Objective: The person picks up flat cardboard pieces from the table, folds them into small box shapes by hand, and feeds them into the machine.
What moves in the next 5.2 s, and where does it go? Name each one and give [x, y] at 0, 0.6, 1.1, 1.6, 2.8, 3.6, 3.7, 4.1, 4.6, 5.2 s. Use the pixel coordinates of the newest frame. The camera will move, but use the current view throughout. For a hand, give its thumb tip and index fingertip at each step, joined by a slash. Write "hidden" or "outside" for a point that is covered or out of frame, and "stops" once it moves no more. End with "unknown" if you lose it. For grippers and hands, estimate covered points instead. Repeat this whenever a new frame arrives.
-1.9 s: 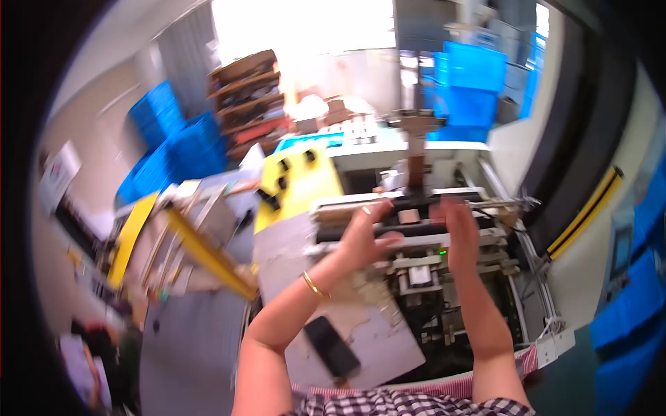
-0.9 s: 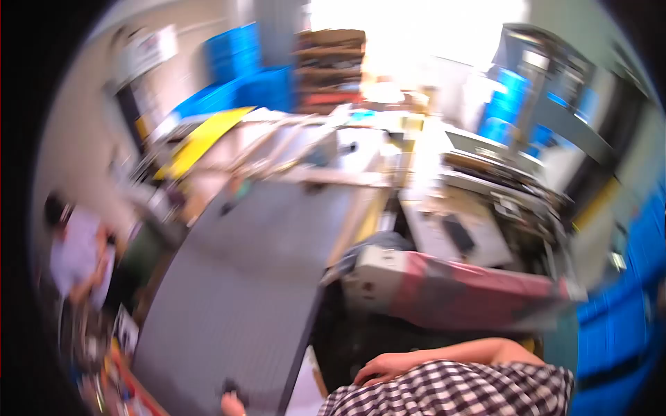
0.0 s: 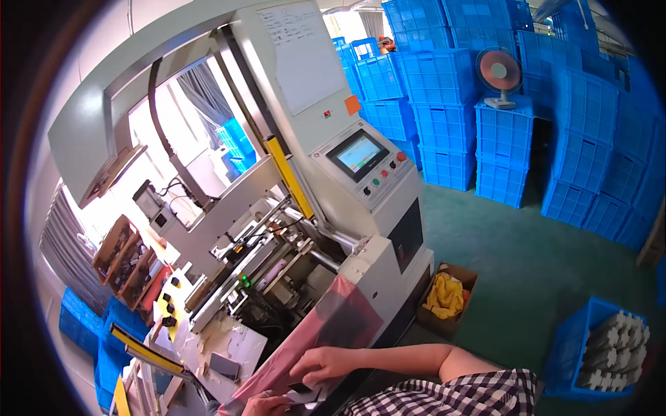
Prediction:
black cardboard box blank: [303, 392] [319, 339] [238, 338] [184, 299] hidden hidden hidden hidden hidden hidden
black cardboard box blank: hidden hidden hidden hidden hidden outside outside [191, 357] [191, 297] [189, 254]
left hand: [284, 408]/[288, 401] [302, 367]/[305, 362] [254, 364]/[244, 350] [203, 305]/[193, 290] outside outside [189, 414]/[187, 411] [205, 364]/[204, 359] [210, 319]/[203, 307] [194, 257]/[180, 243]
right hand: [307, 380]/[294, 372] [321, 355]/[305, 353] [263, 349]/[251, 334] [210, 300]/[205, 284] outside [198, 414]/[187, 411] [200, 399]/[187, 394] [219, 358]/[210, 348] [214, 310]/[205, 294] [194, 243]/[191, 231]

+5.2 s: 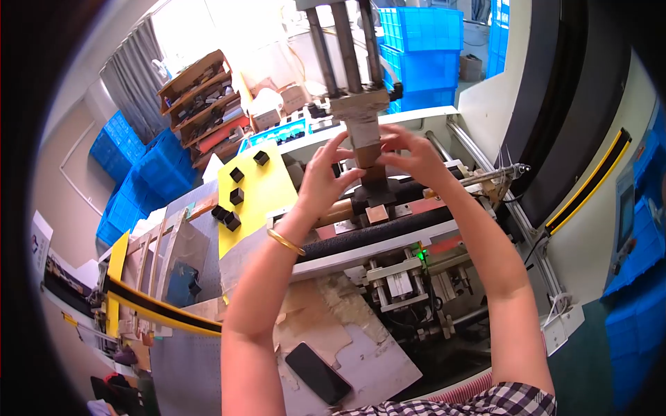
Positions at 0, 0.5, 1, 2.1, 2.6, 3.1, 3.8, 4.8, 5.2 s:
black cardboard box blank: hidden hidden outside hidden [414, 353] [375, 178] hidden hidden hidden
left hand: [364, 179]/[345, 134] [221, 398]/[222, 395] outside outside [368, 318]/[365, 291] [364, 180]/[345, 133] outside outside outside
right hand: [389, 156]/[387, 124] outside outside outside/[372, 415] [397, 310]/[394, 268] [387, 160]/[385, 129] outside outside outside/[368, 410]

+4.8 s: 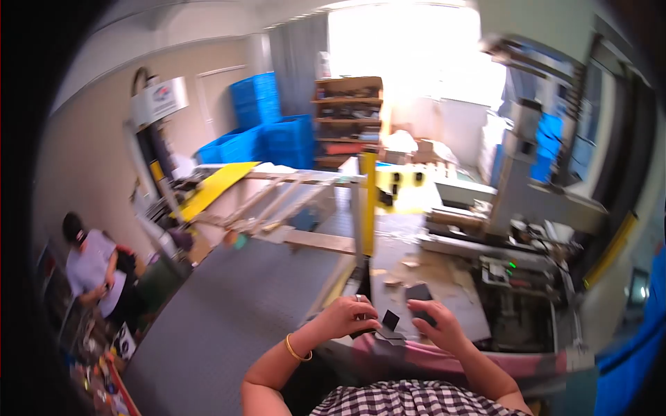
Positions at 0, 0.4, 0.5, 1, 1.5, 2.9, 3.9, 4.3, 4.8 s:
black cardboard box blank: [387, 327] [514, 302] [516, 290] [529, 212] hidden hidden hidden hidden hidden
black cardboard box blank: hidden hidden hidden hidden hidden [231, 338] [491, 271] [503, 216] hidden
left hand: [375, 326]/[373, 317] [477, 308]/[478, 301] [478, 303]/[481, 296] [497, 235]/[500, 218] [502, 217]/[500, 191] [230, 342]/[233, 344] [482, 279]/[487, 265] [496, 210]/[496, 191] [466, 259]/[473, 243]
right hand: [411, 326]/[409, 308] [484, 320]/[480, 304] [489, 311]/[487, 293] [510, 237]/[513, 220] [533, 204]/[532, 200] [292, 368]/[289, 358] [496, 278]/[501, 255] [510, 210]/[511, 199] [471, 283]/[470, 281]

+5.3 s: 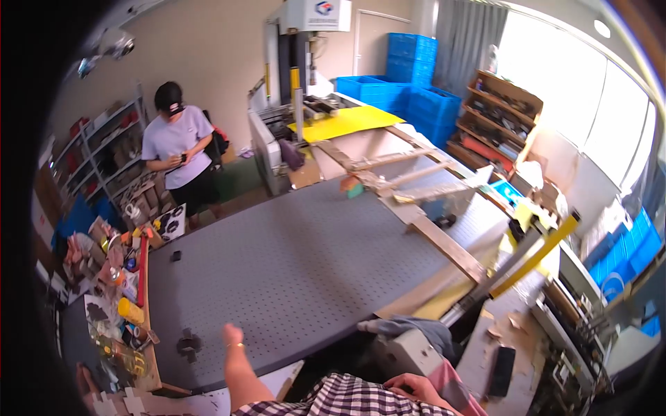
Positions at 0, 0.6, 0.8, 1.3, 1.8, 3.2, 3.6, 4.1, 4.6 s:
black cardboard box blank: [188, 344] [235, 315] [356, 325] outside [585, 374] hidden hidden hidden hidden
black cardboard box blank: hidden hidden hidden hidden hidden [183, 345] [190, 341] [472, 394] [552, 401]
left hand: [234, 329]/[233, 327] [237, 322]/[239, 323] [348, 326]/[347, 324] outside/[534, 412] [565, 374]/[579, 365] [201, 350]/[193, 344] [196, 344]/[196, 344] [463, 390]/[467, 384] [541, 401]/[548, 396]
right hand: [391, 390]/[392, 388] [335, 380]/[331, 375] [400, 380]/[400, 369] outside/[528, 410] [572, 381]/[587, 365] [341, 386]/[327, 375] [321, 382]/[308, 372] [484, 401]/[494, 383] [550, 407]/[562, 393]

